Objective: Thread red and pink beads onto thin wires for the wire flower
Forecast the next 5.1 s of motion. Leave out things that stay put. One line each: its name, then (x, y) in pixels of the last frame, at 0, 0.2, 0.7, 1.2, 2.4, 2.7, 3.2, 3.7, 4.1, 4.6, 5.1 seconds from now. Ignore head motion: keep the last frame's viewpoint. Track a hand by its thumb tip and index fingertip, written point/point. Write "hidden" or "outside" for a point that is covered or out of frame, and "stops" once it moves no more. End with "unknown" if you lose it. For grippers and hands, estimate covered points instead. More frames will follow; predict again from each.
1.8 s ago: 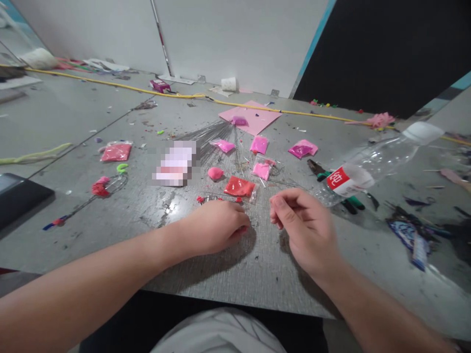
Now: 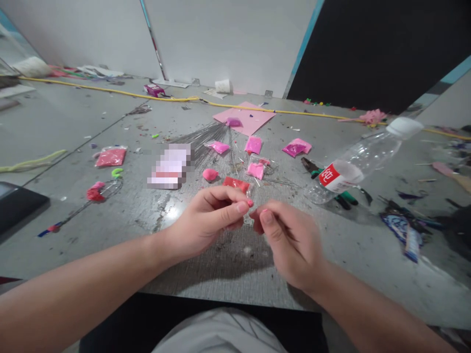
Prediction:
small pink clay flower bud: (250, 203) (252, 208) (254, 210) (254, 213) (254, 213) (255, 213) (255, 218) (253, 224) (248, 238) (243, 252) (243, 252)
left hand: (249, 207)/(248, 208) (252, 215)/(251, 213) (252, 215)/(254, 213) (253, 220)/(252, 218) (254, 219)/(254, 220) (252, 221)/(257, 220) (252, 224)/(261, 226) (253, 227)/(260, 234) (248, 243)/(245, 246) (239, 223)/(240, 226) (217, 178)/(215, 171)
right hand: (261, 218)/(254, 229) (260, 219)/(252, 230) (256, 221)/(246, 227) (256, 222)/(249, 233) (255, 220)/(253, 233) (256, 222)/(253, 234) (250, 228)/(250, 234) (247, 236)/(254, 235) (284, 198)/(272, 210) (276, 203)/(268, 214) (264, 200)/(264, 208)

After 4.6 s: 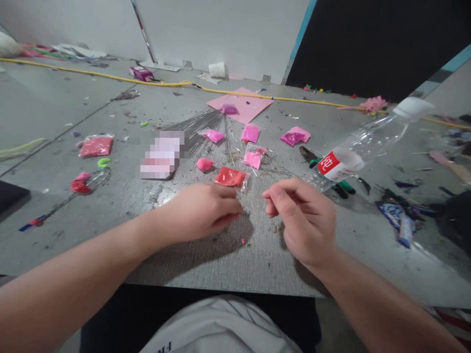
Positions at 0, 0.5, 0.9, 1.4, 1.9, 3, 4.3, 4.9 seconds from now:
coral pink clay lump: (205, 165) (204, 164) (235, 191) (230, 199) (206, 165) stops
tiny pink clay petal: hidden hidden hidden hidden hidden (240, 207) (254, 191) hidden
left hand: (235, 214)/(235, 217) (212, 168)/(209, 161) (240, 197)/(246, 184) (238, 203)/(247, 195) (212, 168)/(213, 160) (247, 205)/(235, 220) (242, 217)/(242, 222) (236, 237)/(240, 243)
right hand: (273, 191)/(264, 203) (261, 189)/(260, 197) (249, 194)/(244, 188) (250, 199)/(249, 204) (248, 197)/(247, 200) (247, 216)/(236, 210) (252, 198)/(256, 193) (263, 189)/(259, 194)

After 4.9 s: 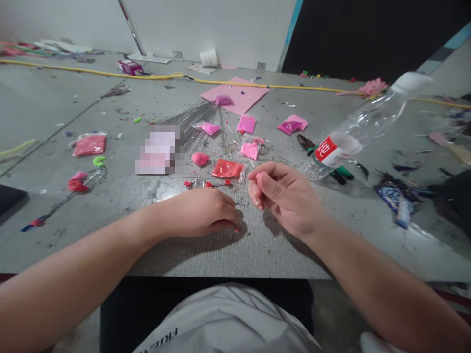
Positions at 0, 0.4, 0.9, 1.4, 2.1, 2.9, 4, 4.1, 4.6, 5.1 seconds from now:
small pink clay flower bud: hidden hidden hidden (235, 228) (244, 209) (241, 208) (237, 198) stops
left hand: (235, 227)/(239, 233) (239, 232)/(245, 237) (236, 229)/(243, 233) (234, 227)/(235, 232) (239, 213)/(245, 215) (240, 218)/(246, 212) (240, 206)/(238, 207) (240, 208)/(238, 207) stops
right hand: (257, 175)/(254, 182) (262, 167)/(250, 186) (258, 169)/(247, 190) (257, 172)/(248, 189) (277, 164)/(265, 179) (255, 218)/(248, 233) (243, 211)/(242, 216) (242, 212)/(241, 217) (240, 213)/(242, 218) (239, 215)/(242, 217)

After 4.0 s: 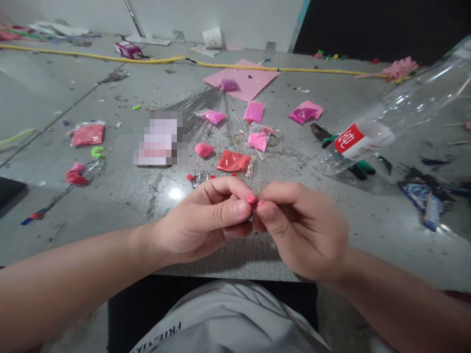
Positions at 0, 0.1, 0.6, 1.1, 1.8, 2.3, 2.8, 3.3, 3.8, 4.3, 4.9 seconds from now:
small pink clay flower bud: (252, 199) (251, 200) (252, 205) (254, 204) (256, 209) (254, 214) (249, 219) (251, 213) stops
coral pink clay lump: (204, 150) (204, 150) (204, 150) (204, 150) (204, 150) (204, 150) (204, 150) (204, 150) (211, 147) (216, 144) hidden
left hand: (252, 207)/(249, 207) (252, 209)/(249, 208) (251, 215)/(252, 211) (251, 213)/(249, 210) (257, 213)/(261, 216) (251, 225)/(257, 225) (251, 220)/(257, 226) (247, 215)/(252, 217) (228, 170)/(229, 172) (225, 156)/(223, 146) (249, 199)/(253, 168)
right hand: (256, 212)/(253, 219) (254, 213)/(252, 219) (252, 214)/(253, 221) (250, 216)/(254, 219) (251, 220)/(256, 230) (241, 231)/(252, 227) (312, 173)/(276, 199) (292, 168)/(272, 196) (283, 172)/(271, 194) (265, 174)/(260, 185) (252, 180)/(252, 178)

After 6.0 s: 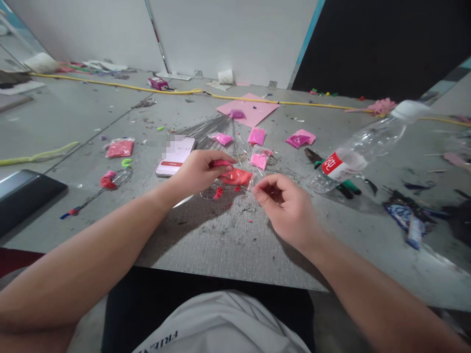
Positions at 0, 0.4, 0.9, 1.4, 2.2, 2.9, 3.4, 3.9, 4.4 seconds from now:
coral pink clay lump: (222, 163) (221, 158) (217, 158) (230, 152) (222, 152) (215, 155) (220, 152) (220, 152) (223, 158)
left hand: (229, 168)/(233, 165) (225, 162)/(233, 145) (224, 149)/(223, 155) (228, 155)/(229, 146) (222, 161)/(230, 144) (220, 164)/(216, 153) (216, 156)/(221, 149) (222, 154)/(222, 148) (227, 154)/(229, 155)

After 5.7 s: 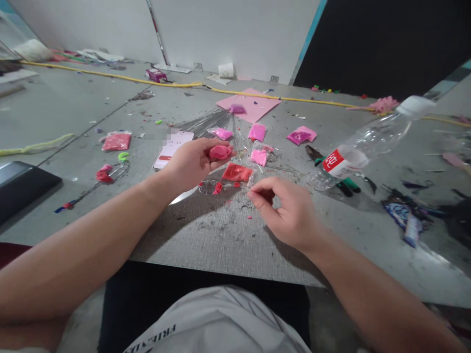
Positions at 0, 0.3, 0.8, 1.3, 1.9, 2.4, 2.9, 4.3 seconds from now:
coral pink clay lump: (220, 153) (221, 158) (210, 147) (206, 151) (215, 156) (210, 158) (212, 162) (212, 162)
tiny pink clay piece: hidden hidden hidden hidden hidden (252, 185) (249, 194) hidden
left hand: (220, 149)/(226, 145) (222, 154)/(225, 147) (224, 148)/(221, 143) (213, 129)/(212, 148) (219, 152)/(223, 141) (225, 155)/(225, 148) (252, 195)/(243, 205) (247, 200)/(237, 211)
right hand: (253, 196)/(252, 198) (253, 197)/(252, 198) (263, 181)/(262, 184) (257, 181)/(258, 192) (255, 183)/(254, 192) (254, 188)/(252, 189) (251, 198)/(251, 201) (248, 200)/(250, 199)

